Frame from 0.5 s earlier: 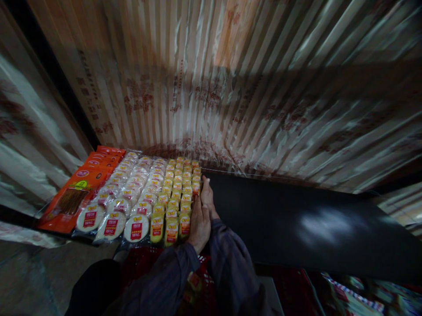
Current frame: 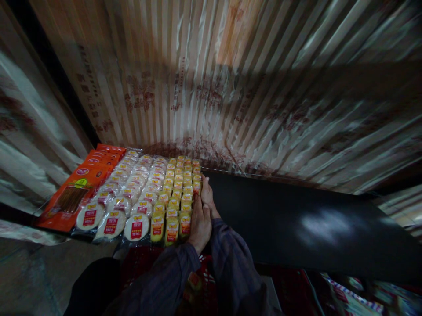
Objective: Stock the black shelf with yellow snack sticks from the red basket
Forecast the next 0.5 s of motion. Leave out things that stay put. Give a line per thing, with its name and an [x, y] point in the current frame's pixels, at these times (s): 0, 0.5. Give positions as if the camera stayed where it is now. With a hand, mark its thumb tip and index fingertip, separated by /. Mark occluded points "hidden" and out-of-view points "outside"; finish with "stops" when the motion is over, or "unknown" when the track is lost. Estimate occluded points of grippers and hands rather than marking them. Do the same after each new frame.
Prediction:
left hand: [205, 206]/[198, 195] [210, 222]/[210, 209]
right hand: [207, 178]/[199, 174] [215, 201]/[206, 195]

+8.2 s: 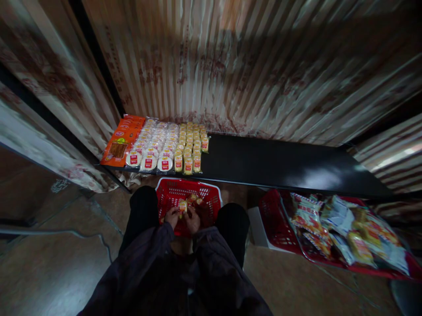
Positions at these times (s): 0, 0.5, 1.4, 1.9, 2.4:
small yellow snack packet: [183, 207] [190, 202] [202, 190] [209, 176] [213, 162]
left hand: [182, 211]/[181, 210] [183, 209]/[186, 204] [195, 198]/[198, 192] [201, 186]/[205, 179] [208, 174]/[212, 168]
right hand: [184, 211]/[184, 207] [191, 207]/[192, 202] [203, 197]/[205, 191] [210, 183]/[212, 177] [215, 169]/[216, 163]

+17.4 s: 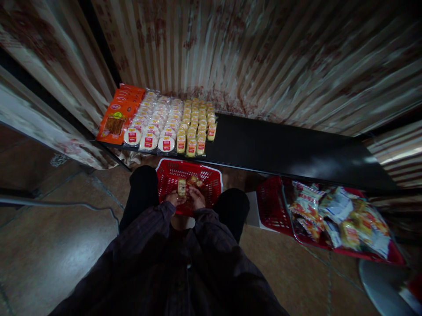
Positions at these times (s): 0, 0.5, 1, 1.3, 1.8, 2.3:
small yellow snack packet: [181, 187] [181, 188] [184, 185] [186, 185] [191, 185] [193, 184]

